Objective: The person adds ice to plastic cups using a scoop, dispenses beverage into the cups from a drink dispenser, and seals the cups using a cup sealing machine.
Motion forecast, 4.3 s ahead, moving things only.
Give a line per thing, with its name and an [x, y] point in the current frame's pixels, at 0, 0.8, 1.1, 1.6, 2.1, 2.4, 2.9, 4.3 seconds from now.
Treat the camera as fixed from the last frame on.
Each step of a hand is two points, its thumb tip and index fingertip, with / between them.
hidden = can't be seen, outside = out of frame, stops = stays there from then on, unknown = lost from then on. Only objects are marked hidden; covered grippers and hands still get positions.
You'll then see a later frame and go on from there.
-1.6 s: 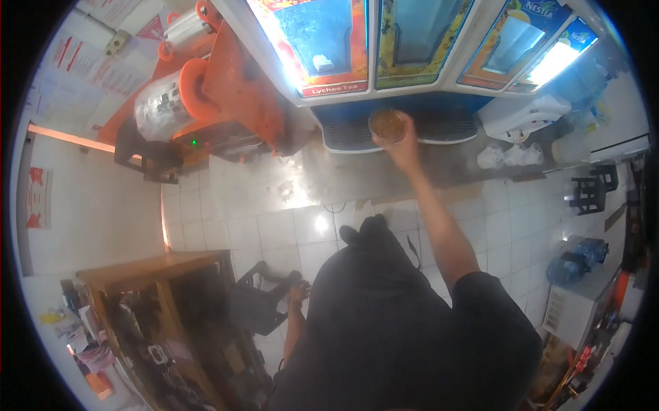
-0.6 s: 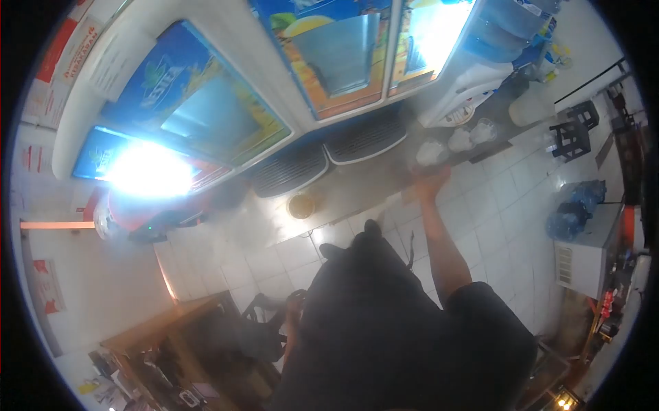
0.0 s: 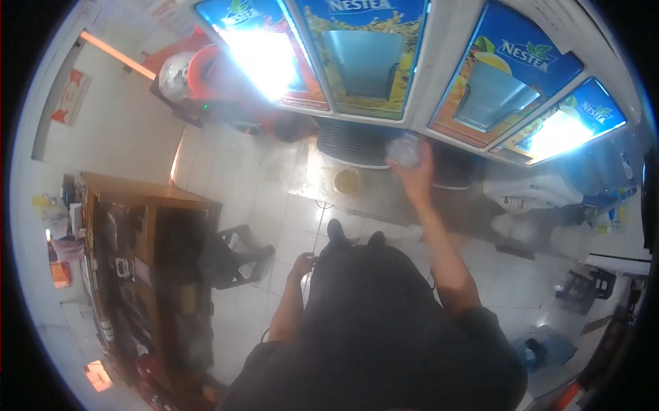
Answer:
clear plastic cup with ice: [405, 151] hidden hidden [343, 136] [346, 135] [346, 133] [346, 132] [361, 133]
clear plastic cup with ice: [505, 224] [505, 224] [505, 224] [505, 224] [497, 221] [474, 212] [440, 197] [425, 179]
left hand: [317, 256]/[314, 254] [367, 138]/[360, 126] [377, 136]/[365, 119] [367, 136]/[356, 118] [373, 135]/[364, 118] [374, 135]/[361, 116] [375, 132]/[365, 114] [370, 131]/[363, 118]
right hand: [389, 161]/[418, 138] [353, 131]/[375, 112] [434, 178]/[446, 172] [491, 209]/[510, 226] [491, 213]/[508, 229] [464, 211]/[489, 212] [424, 201]/[455, 192] [412, 187]/[444, 170]

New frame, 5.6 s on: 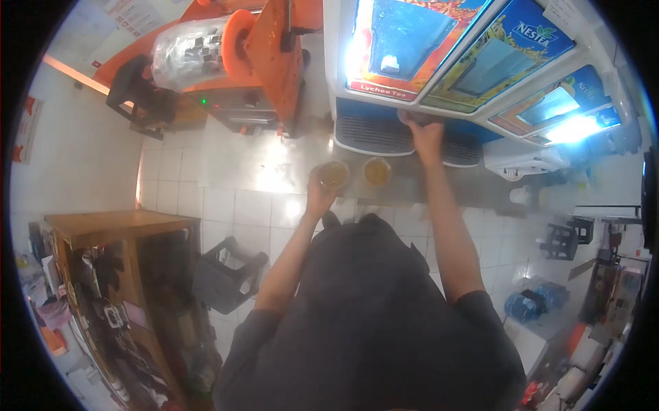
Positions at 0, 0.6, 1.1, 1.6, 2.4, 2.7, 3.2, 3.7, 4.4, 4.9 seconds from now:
clear plastic cup with ice: [416, 116] [421, 119] hidden hidden [387, 119] [401, 120] [412, 121] [414, 121] [401, 125] [296, 150]
clear plastic cup with ice: [520, 195] [520, 195] [520, 195] [520, 195] [521, 194] [508, 200] [498, 197] [482, 187] [453, 147] [421, 117]
left hand: [341, 186]/[323, 165] [334, 161]/[313, 140] [396, 127]/[388, 118] [408, 121]/[399, 108] [399, 121]/[378, 106] [415, 120]/[398, 102] [429, 121]/[418, 105] [434, 121]/[424, 107] [409, 136]/[391, 109] [308, 161]/[288, 139]
right hand: [401, 115]/[420, 100] [400, 116]/[414, 102] [408, 123]/[417, 104] [491, 198]/[495, 196] [516, 188]/[526, 197] [502, 197]/[514, 202] [488, 198]/[503, 195] [472, 189]/[490, 179] [443, 156]/[464, 137] [403, 116]/[417, 107]

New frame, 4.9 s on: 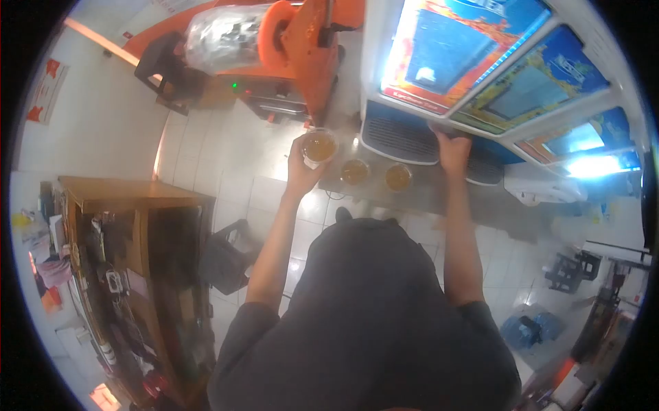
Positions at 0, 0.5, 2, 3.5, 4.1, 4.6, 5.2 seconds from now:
clear plastic cup with ice: [319, 147] [311, 163] stops
clear plastic cup with ice: [447, 130] [448, 130] [450, 131] [448, 128] [452, 134] [437, 150] [305, 138]
metal sliding cup tray of the sealer: hidden hidden hidden hidden hidden [271, 102] [276, 135]
left hand: [329, 159]/[312, 135] [323, 172]/[304, 153] [278, 240]/[281, 237] [298, 242]/[297, 239] [262, 137]/[262, 132] [254, 111]/[269, 105] [243, 163]/[226, 161]
right hand: [429, 127]/[444, 119] [434, 125]/[457, 115] [431, 126]/[449, 113] [434, 125]/[452, 111] [438, 129]/[452, 119] [429, 161]/[453, 140] [278, 154]/[297, 118]

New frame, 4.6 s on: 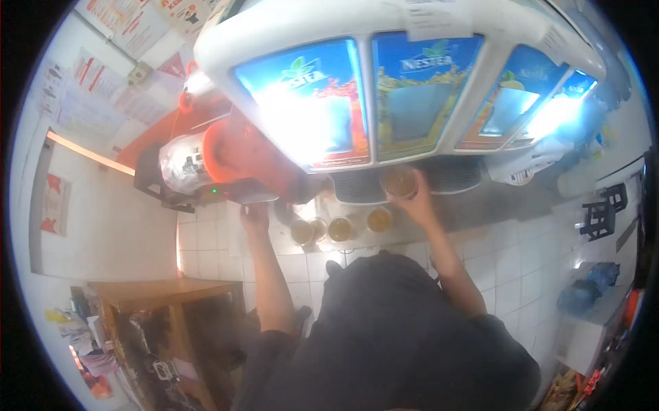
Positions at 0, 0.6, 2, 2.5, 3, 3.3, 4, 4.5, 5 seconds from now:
clear plastic cup with ice: [399, 183] [285, 217] [267, 200] [267, 200] [267, 200] [267, 200] [267, 200] [259, 190] hidden
metal sliding cup tray of the sealer: [250, 192] [262, 219] [262, 219] [261, 221] [259, 225] [257, 223] [273, 210] [271, 200] [269, 195]
roll of clear sealing film: [186, 162] [186, 162] [182, 170] [198, 147] [230, 82] [224, 96] [191, 160] [202, 155] [202, 155]
left hand: [239, 204]/[250, 195] [243, 250]/[231, 252] [233, 254]/[227, 250] [253, 253]/[258, 249] [252, 254]/[258, 253] [251, 253]/[257, 252] [265, 241]/[271, 240] [260, 217]/[267, 222] [255, 194]/[264, 198]
right hand: [390, 198]/[406, 169] [261, 239]/[266, 205] [202, 191]/[163, 180] [194, 175]/[179, 134] [203, 96]/[212, 67] [196, 102]/[205, 80] [191, 181]/[174, 134] [176, 105]/[179, 66] outside/[219, 12]

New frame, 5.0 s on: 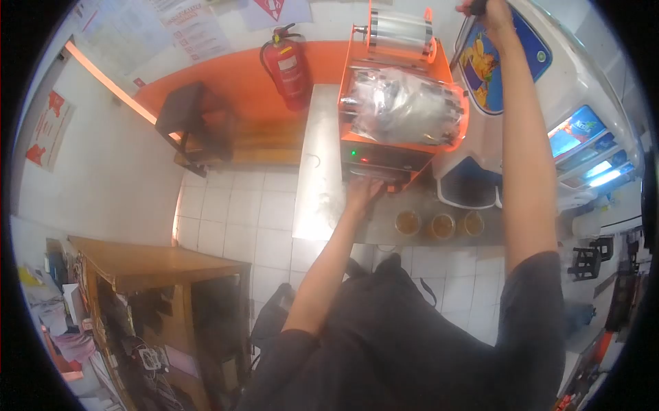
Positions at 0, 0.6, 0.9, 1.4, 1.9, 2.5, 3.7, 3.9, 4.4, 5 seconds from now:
metal sliding cup tray of the sealer: [373, 177] [374, 177] [372, 176] [372, 178] [374, 177] [372, 176] [355, 195] stops
sealer lever with black grip: [479, 6] [465, 223] [462, 224] [465, 222] [524, 125] [468, 6] stops
roll of clear sealing film: [404, 106] [404, 106] [404, 106] [404, 106] [404, 106] [399, 105] [395, 107] [394, 104] [395, 105] [387, 110]
left hand: [367, 172]/[374, 179] [367, 172]/[372, 178] [368, 173]/[371, 179] [377, 182]/[378, 183] [377, 176]/[379, 183] [374, 177]/[377, 179] [369, 208]/[364, 189] [390, 174]/[364, 144] [397, 160]/[356, 126] [375, 142]/[352, 112]
right hand: outside [478, 240]/[462, 231] [476, 239]/[462, 227] [445, 236]/[464, 226] [510, 110]/[511, 106] [397, 122]/[389, 75] [400, 132]/[379, 84] [397, 132]/[373, 82] [396, 137]/[369, 77] [379, 148]/[351, 81]

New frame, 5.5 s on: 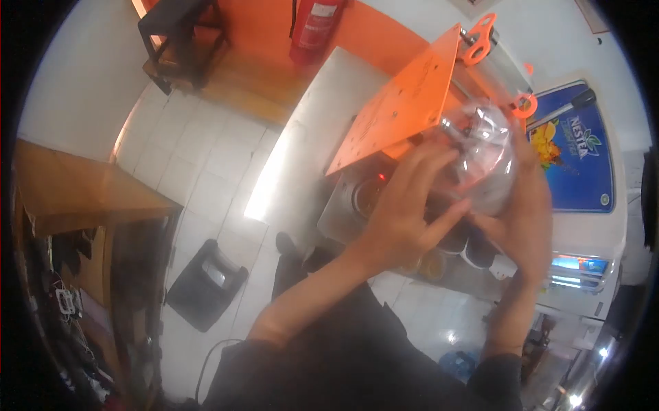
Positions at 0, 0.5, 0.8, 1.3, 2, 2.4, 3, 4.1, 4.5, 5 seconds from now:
clear plastic cup with ice: [386, 248] [386, 248] [386, 248] [386, 248] [386, 248] [390, 252] [402, 252] [358, 212] [352, 216] [334, 224]
clear plastic cup with ice: [368, 198] [368, 198] [368, 198] [369, 211] [377, 213] [316, 196] [292, 193] stops
metal sliding cup tray of the sealer: [350, 207] [363, 212] [358, 220] stops
left hand: [457, 203]/[451, 152] [332, 230]/[326, 227] [325, 241]/[322, 242] [340, 240]/[329, 205] [370, 232]/[364, 184] [327, 216]/[274, 165] [297, 212]/[261, 175] [253, 251]/[222, 239] [254, 249]/[224, 238] [317, 256]/[324, 246]
right hand: [466, 206]/[513, 120] [396, 279]/[396, 279] [364, 265]/[355, 269] [381, 232]/[369, 218] [387, 234]/[374, 222] [383, 259]/[401, 240] [398, 263]/[423, 231] [352, 227]/[366, 189] [352, 233]/[360, 200] [436, 190]/[477, 142]

